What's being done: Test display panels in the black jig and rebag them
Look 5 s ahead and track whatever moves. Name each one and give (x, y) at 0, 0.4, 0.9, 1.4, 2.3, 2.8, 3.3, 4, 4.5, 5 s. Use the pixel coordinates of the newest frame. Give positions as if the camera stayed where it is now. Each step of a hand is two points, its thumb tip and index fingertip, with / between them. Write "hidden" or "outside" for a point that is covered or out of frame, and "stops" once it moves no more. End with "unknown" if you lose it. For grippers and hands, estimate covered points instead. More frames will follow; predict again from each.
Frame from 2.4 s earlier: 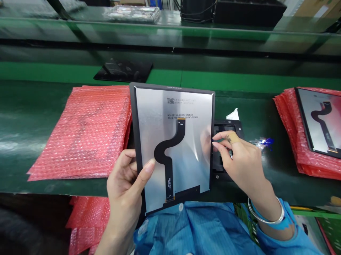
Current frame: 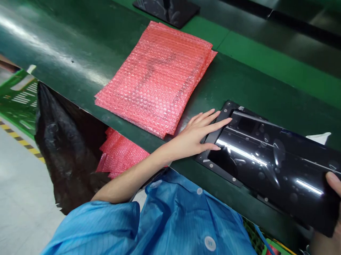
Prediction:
display panel with ribbon cable: (277, 170) (273, 167) (274, 162) (265, 160) (274, 155) (319, 165) (318, 133) outside (290, 15) (305, 13)
left hand: (222, 151)/(233, 122) (220, 150)/(233, 134) (221, 149)/(232, 137) (223, 144)/(231, 135) (282, 149)/(287, 134) (295, 122)/(303, 109) (261, 71)/(240, 87) (284, 110)/(268, 107) (236, 66)/(234, 69) (254, 89)/(252, 93)
right hand: (319, 172)/(327, 162) (325, 170)/(321, 158) (321, 172)/(322, 163) (316, 159)/(323, 186) (313, 141)/(318, 157) unknown

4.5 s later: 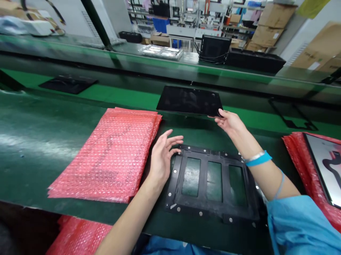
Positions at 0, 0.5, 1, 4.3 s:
display panel with ribbon cable: (190, 101) (130, 95) stops
thin black plastic frame: (292, 115) (292, 115) (277, 107) (222, 193)
left hand: (169, 136)/(173, 132) (186, 143)/(190, 143) (189, 148)/(186, 137) (115, 185)/(96, 176)
right hand: (215, 108)/(218, 113) (238, 110)/(243, 110) (270, 120)/(276, 115) unknown

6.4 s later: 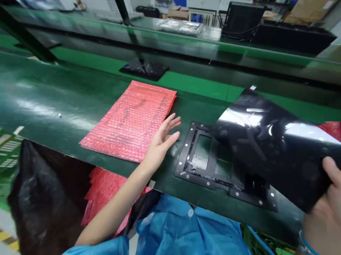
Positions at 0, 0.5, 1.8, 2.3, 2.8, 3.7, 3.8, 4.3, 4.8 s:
display panel with ribbon cable: (280, 149) (237, 165) (234, 164) (223, 158) (221, 156) (231, 155) (235, 155) (233, 153) (227, 129)
left hand: (181, 134)/(177, 113) (195, 159)/(195, 133) (195, 160)/(200, 147) (204, 160)/(210, 147) (265, 210)/(270, 192) (234, 131)/(246, 124) (227, 127)/(236, 118) (208, 113)/(201, 123) (189, 104)/(188, 111)
right hand: (314, 157)/(314, 148) (264, 158)/(271, 155) (261, 155)/(271, 162) unknown

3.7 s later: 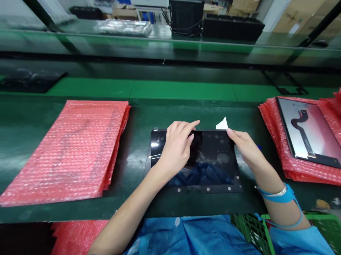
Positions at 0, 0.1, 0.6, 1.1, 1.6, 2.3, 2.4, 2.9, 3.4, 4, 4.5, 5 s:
display panel with ribbon cable: (193, 158) (195, 158) (185, 155) (177, 132) (178, 113) (86, 95) stops
thin black plastic frame: (283, 83) (283, 83) (283, 83) (283, 83) (283, 83) (283, 83) (283, 83) (238, 77) (203, 65) (246, 55) (297, 58) (192, 172)
left hand: (189, 134)/(199, 123) (180, 132)/(187, 121) (153, 125)/(155, 135) (134, 119)/(139, 125) (156, 131)/(150, 140) (124, 121)/(143, 119) (131, 123)/(144, 120) (138, 125)/(145, 122) (183, 147)/(187, 137) (289, 252)/(260, 236) outside (135, 220)/(151, 209)
right hand: (226, 129)/(227, 142) (226, 129)/(224, 141) (232, 128)/(227, 138) (220, 138)/(218, 143) (223, 130)/(222, 130) (206, 88)/(208, 91) (220, 89)/(223, 88) (236, 92)/(244, 85) (215, 66)/(217, 68) (238, 68)/(238, 70) (264, 79)/(273, 75) (235, 190)/(222, 176)

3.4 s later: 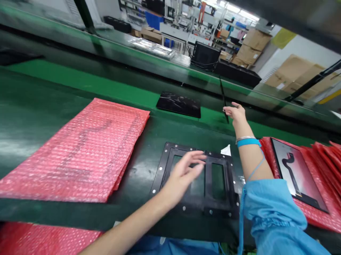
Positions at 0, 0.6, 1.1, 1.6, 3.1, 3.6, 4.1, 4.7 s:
display panel with ribbon cable: hidden hidden hidden hidden (103, 145) (101, 151) (99, 160) (187, 190)
thin black plastic frame: (224, 101) (259, 105) (295, 118) (206, 190) (205, 185) stops
left hand: (208, 164)/(206, 155) outside outside (170, 224)/(182, 216) (44, 152)/(59, 143) unknown
right hand: (228, 101)/(229, 102) (247, 108)/(246, 109) (267, 122)/(273, 121) (238, 214)/(228, 199) unknown

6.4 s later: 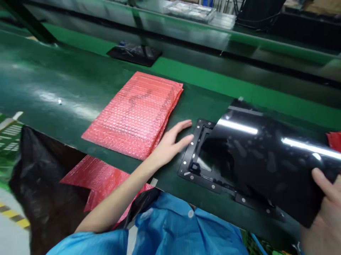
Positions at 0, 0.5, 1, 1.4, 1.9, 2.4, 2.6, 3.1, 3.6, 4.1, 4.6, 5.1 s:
display panel with ribbon cable: (272, 159) (246, 172) (249, 172) (251, 172) (249, 171) (235, 165) (236, 164) (223, 159) (229, 159) (241, 164) (231, 140) (255, 123)
left hand: (195, 137)/(194, 121) (202, 159)/(203, 127) (201, 159)/(207, 137) (203, 164)/(208, 140) (203, 167)/(208, 143) (200, 163)/(206, 141) (220, 174)/(228, 149) (262, 215)/(274, 201) (251, 146)/(244, 132) (223, 120)/(221, 120) (202, 101)/(195, 119) (228, 125)/(221, 128)

